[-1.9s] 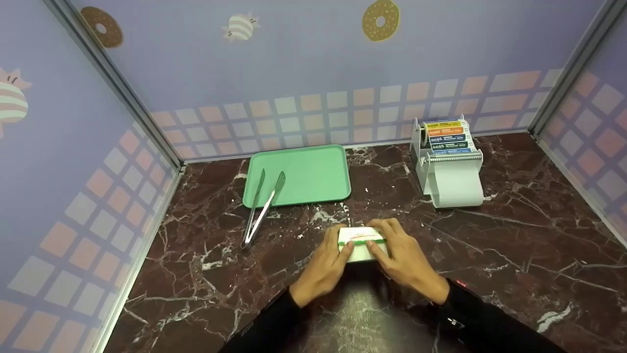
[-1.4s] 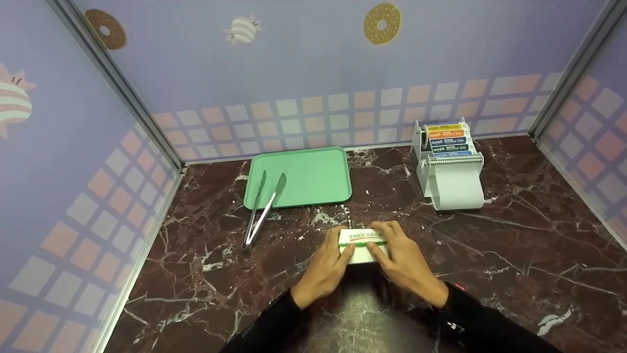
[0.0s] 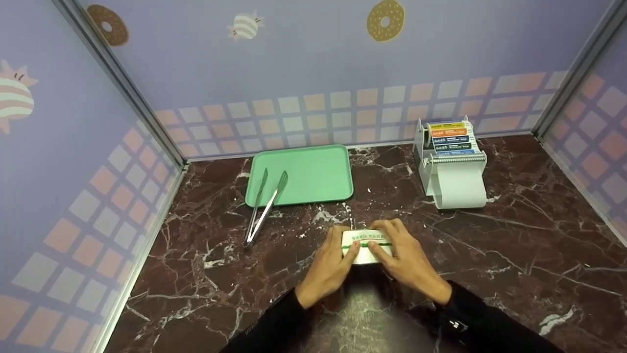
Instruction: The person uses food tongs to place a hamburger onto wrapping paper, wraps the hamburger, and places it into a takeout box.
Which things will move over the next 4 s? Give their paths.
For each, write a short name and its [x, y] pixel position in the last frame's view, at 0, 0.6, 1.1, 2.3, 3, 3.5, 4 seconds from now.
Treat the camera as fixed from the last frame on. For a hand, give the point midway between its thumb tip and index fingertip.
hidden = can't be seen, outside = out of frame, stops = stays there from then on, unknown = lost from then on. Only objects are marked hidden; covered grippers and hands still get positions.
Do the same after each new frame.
left hand: [352, 233] [358, 241] [356, 245] [348, 242] [353, 236] [346, 230] [347, 232]
right hand: [366, 232] [362, 234] [365, 246] [371, 240] [372, 236] [371, 238] [365, 247]

